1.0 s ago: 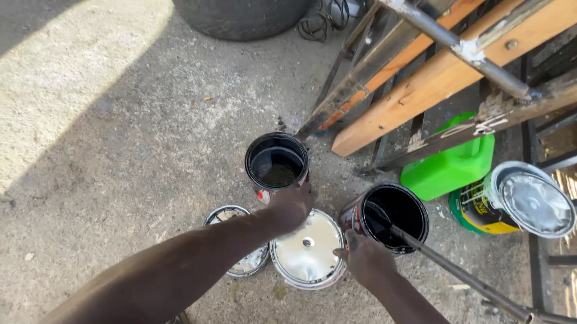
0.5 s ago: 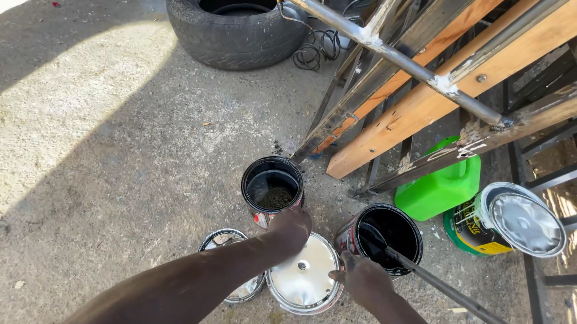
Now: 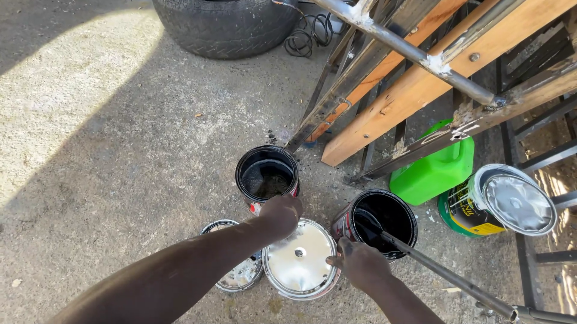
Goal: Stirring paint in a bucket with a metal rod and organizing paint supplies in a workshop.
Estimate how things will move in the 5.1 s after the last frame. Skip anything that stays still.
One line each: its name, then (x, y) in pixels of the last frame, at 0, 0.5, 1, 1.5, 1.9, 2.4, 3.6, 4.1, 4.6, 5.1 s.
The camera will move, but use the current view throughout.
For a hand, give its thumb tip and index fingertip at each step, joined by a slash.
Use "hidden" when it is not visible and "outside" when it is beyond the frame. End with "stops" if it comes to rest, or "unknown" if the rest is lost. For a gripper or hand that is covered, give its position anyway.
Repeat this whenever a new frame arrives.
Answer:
metal stirring rod: (442, 272) (442, 272) (420, 259) (431, 204) (282, 131) (252, 145) (348, 140) (359, 150) (365, 158) (352, 156)
left hand: (284, 220)/(296, 222) (285, 213)/(274, 220) (240, 215)/(232, 209) (231, 186)/(238, 194) (233, 185)/(237, 190) (236, 187)/(240, 189) (231, 183)/(231, 184) (230, 185)/(230, 182) (225, 187)/(234, 180) (248, 158)/(225, 165)
right hand: (328, 258)/(344, 243) (331, 261)/(344, 252) (443, 293)/(436, 253) (485, 203)/(473, 197) (296, 142)/(296, 150) (262, 152)/(274, 157) (431, 130)/(416, 133) (447, 141)/(430, 146) (440, 151)/(426, 159) (424, 151)/(419, 155)

